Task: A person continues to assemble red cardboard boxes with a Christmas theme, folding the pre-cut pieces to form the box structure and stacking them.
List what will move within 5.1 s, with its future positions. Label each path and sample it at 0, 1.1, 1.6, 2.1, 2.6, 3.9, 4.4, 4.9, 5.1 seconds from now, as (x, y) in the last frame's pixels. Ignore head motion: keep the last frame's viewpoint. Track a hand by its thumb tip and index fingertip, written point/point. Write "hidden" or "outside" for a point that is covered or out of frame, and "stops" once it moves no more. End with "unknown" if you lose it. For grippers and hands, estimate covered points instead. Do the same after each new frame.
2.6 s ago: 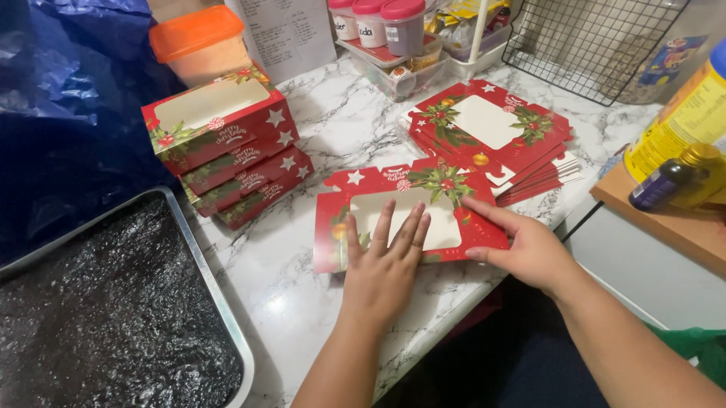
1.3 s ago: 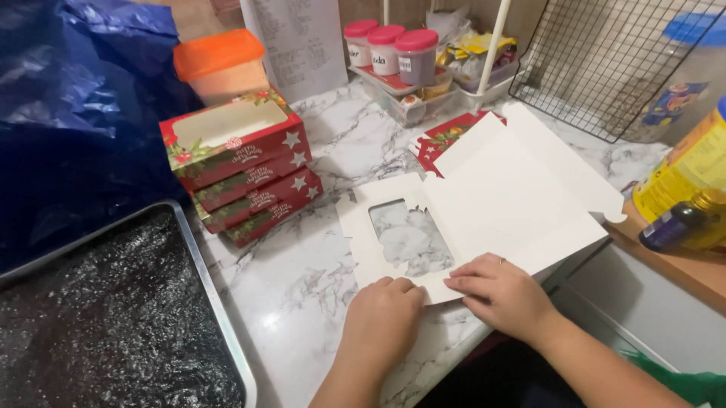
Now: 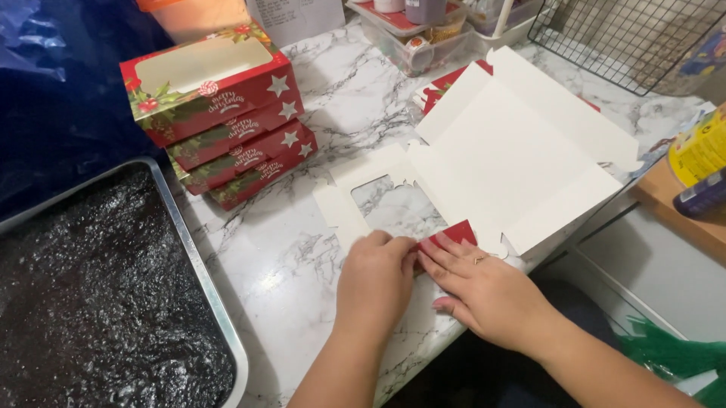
red Christmas cardboard box with window: (465, 181) (457, 177) (463, 177) (434, 171) (436, 167) (420, 176) (408, 173) (449, 218) (431, 209)
left hand: (407, 252)/(411, 247) (413, 308)/(415, 268) (427, 322)/(419, 274) (426, 266)/(411, 281) (421, 288)/(438, 265) (414, 268)/(409, 240) (404, 309)/(391, 283) (431, 302)/(448, 280) (450, 310)/(456, 301)
right hand: (435, 301)/(420, 257) (552, 275)/(521, 267) (524, 297)/(500, 286) (519, 260)/(514, 248) (499, 288)/(482, 272) (459, 282)/(438, 258) (458, 294)/(441, 253) (587, 304)/(575, 303) (575, 270)/(555, 272)

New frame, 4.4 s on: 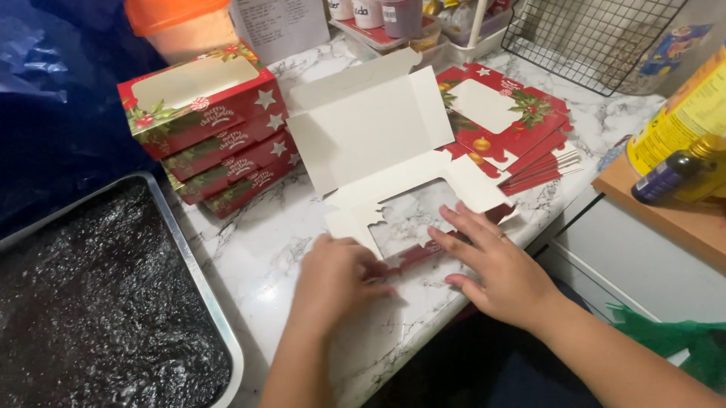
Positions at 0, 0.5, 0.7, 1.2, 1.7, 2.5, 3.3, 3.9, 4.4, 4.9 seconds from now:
red Christmas cardboard box with window: (391, 170) (431, 209) (416, 204) (397, 214) (386, 217) (384, 229) (390, 214) (383, 203) (393, 216) (413, 208)
left hand: (394, 296)/(381, 273) (418, 289)/(432, 266) (437, 296)/(443, 288) (422, 290)/(452, 265) (443, 292)/(448, 258) (436, 296)/(441, 292) (403, 294)/(413, 299) (388, 238)/(387, 237) (397, 232)/(412, 242) (435, 260)/(450, 227)
right hand: (444, 280)/(426, 242) (559, 280)/(549, 281) (551, 253)/(533, 256) (484, 284)/(474, 278) (466, 250)/(454, 243) (520, 327)/(517, 241) (495, 272)/(480, 279) (457, 293)/(464, 235) (433, 217)/(418, 174) (444, 275)/(477, 206)

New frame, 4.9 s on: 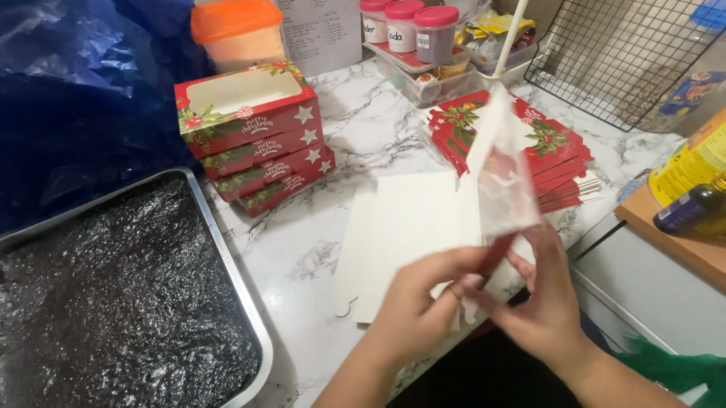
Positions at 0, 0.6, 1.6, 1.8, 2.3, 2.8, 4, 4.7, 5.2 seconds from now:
red Christmas cardboard box with window: (448, 227) (471, 215) (479, 223) (482, 226) (501, 228) (514, 251) (520, 260) (510, 249) (493, 258)
left hand: (471, 280)/(487, 248) (430, 292)/(455, 253) (422, 284)/(449, 264) (436, 261)/(448, 251) (440, 267)/(432, 229) (464, 297)/(470, 262) (483, 322)/(477, 279) (479, 294)/(478, 302) (470, 296)/(463, 314)
right hand: (472, 297)/(511, 231) (545, 242)/(551, 231) (508, 266)/(503, 276) (518, 256)/(510, 275) (516, 246)/(513, 260) (530, 305)/(526, 295) (534, 345)/(511, 301) (509, 330)/(504, 301) (502, 330)/(492, 315)

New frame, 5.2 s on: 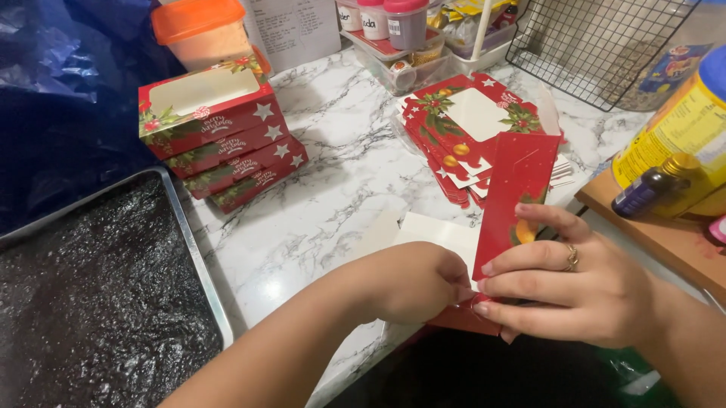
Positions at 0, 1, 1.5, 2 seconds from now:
red Christmas cardboard box with window: (488, 249) (479, 269) (466, 271) (448, 279)
left hand: (464, 290)/(458, 308) (468, 327)/(471, 266) (433, 307)/(416, 310) (440, 314)/(410, 320)
right hand: (496, 326)/(486, 310) (489, 349)/(509, 338) (484, 343)/(509, 320) (486, 380)/(495, 354)

